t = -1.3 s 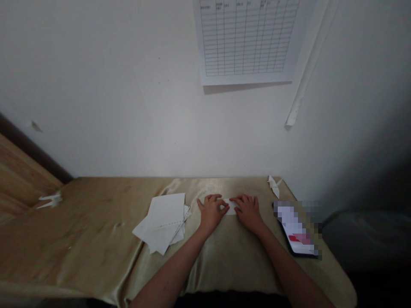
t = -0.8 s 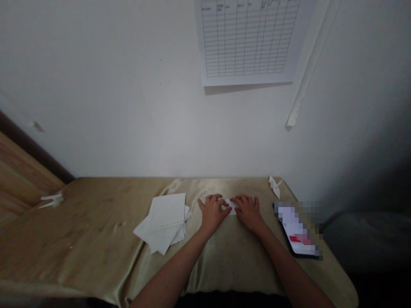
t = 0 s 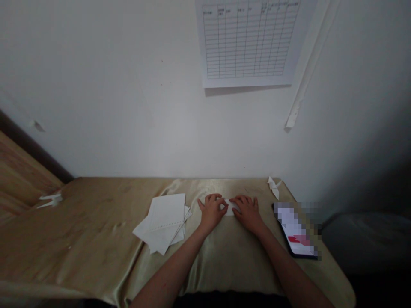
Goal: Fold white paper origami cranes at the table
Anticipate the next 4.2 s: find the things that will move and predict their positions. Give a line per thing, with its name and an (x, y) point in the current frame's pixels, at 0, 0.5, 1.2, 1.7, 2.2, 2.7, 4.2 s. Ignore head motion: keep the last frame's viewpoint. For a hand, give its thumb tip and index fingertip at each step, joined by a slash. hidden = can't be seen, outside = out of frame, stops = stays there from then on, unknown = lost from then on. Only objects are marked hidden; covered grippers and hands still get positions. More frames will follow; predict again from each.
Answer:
left hand: (226, 208)/(227, 206) (223, 208)/(226, 206) (225, 209)/(228, 204) (226, 209)/(228, 203) (229, 211)/(227, 205) (231, 214)/(227, 205) (233, 218)/(227, 205)

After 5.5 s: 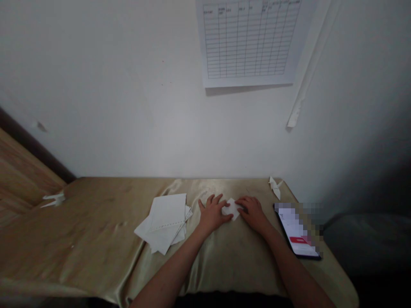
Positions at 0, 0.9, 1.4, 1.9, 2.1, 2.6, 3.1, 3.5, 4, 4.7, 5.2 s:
left hand: (232, 217)/(229, 206) (230, 216)/(227, 205) (226, 205)/(227, 205) (227, 208)/(227, 204) (228, 212)/(226, 205) (232, 221)/(227, 205) (232, 222)/(227, 205) (227, 208)/(226, 205) (227, 205)/(227, 203) (233, 220)/(226, 204) (233, 225)/(226, 204)
right hand: (240, 209)/(235, 203) (239, 209)/(235, 203) (238, 204)/(235, 204) (237, 207)/(235, 202) (236, 210)/(234, 202) (236, 215)/(234, 202) (234, 220)/(234, 203) (239, 206)/(237, 203) (238, 204)/(238, 203) (236, 216)/(238, 203) (235, 218)/(237, 203)

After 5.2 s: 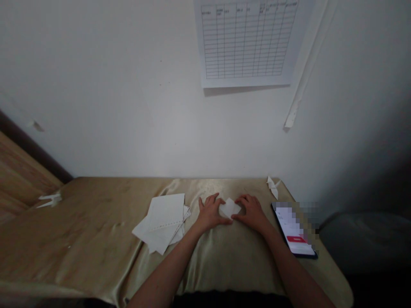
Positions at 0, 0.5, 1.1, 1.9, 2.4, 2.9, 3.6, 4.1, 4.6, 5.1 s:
small folded white paper: (230, 208) (231, 209) (230, 208) (231, 210) (231, 211) (231, 211) (235, 204) (237, 201) (233, 204) (233, 206)
left hand: (231, 225)/(224, 204) (226, 210)/(224, 203) (223, 204)/(228, 198) (227, 212)/(228, 201) (227, 213)/(226, 203) (227, 213)/(225, 201) (224, 207)/(221, 192) (223, 205)/(221, 193) (228, 210)/(229, 202) (230, 211)/(230, 203)
right hand: (233, 218)/(235, 203) (236, 208)/(236, 203) (238, 203)/(237, 202) (236, 209)/(234, 202) (236, 209)/(234, 203) (236, 210)/(235, 201) (239, 205)/(241, 205) (240, 206)/(241, 206) (238, 204)/(236, 203) (244, 206)/(237, 202)

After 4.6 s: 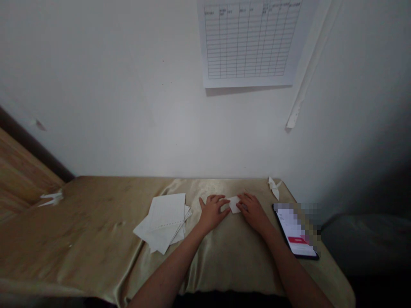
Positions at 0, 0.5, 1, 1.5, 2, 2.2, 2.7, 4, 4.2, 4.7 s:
left hand: (229, 210)/(230, 202) (230, 212)/(231, 203) (229, 213)/(230, 202) (233, 222)/(230, 201) stops
right hand: (239, 205)/(237, 204) (244, 206)/(238, 202) (237, 209)/(234, 205) (235, 215)/(235, 203) (245, 206)/(237, 205) (242, 207)/(238, 207) (239, 205)/(238, 205) stops

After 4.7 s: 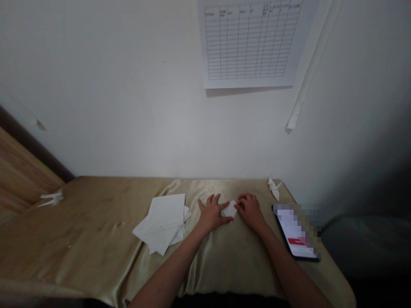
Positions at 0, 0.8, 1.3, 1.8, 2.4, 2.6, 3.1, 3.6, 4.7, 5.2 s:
right hand: (236, 205)/(237, 206) (236, 205)/(236, 206) (236, 205)/(237, 205) (239, 202)/(238, 203) (240, 205)/(239, 204) (240, 204)/(239, 204) (240, 204)/(238, 204) (239, 207)/(237, 204) (237, 214)/(237, 204) (234, 222)/(237, 204)

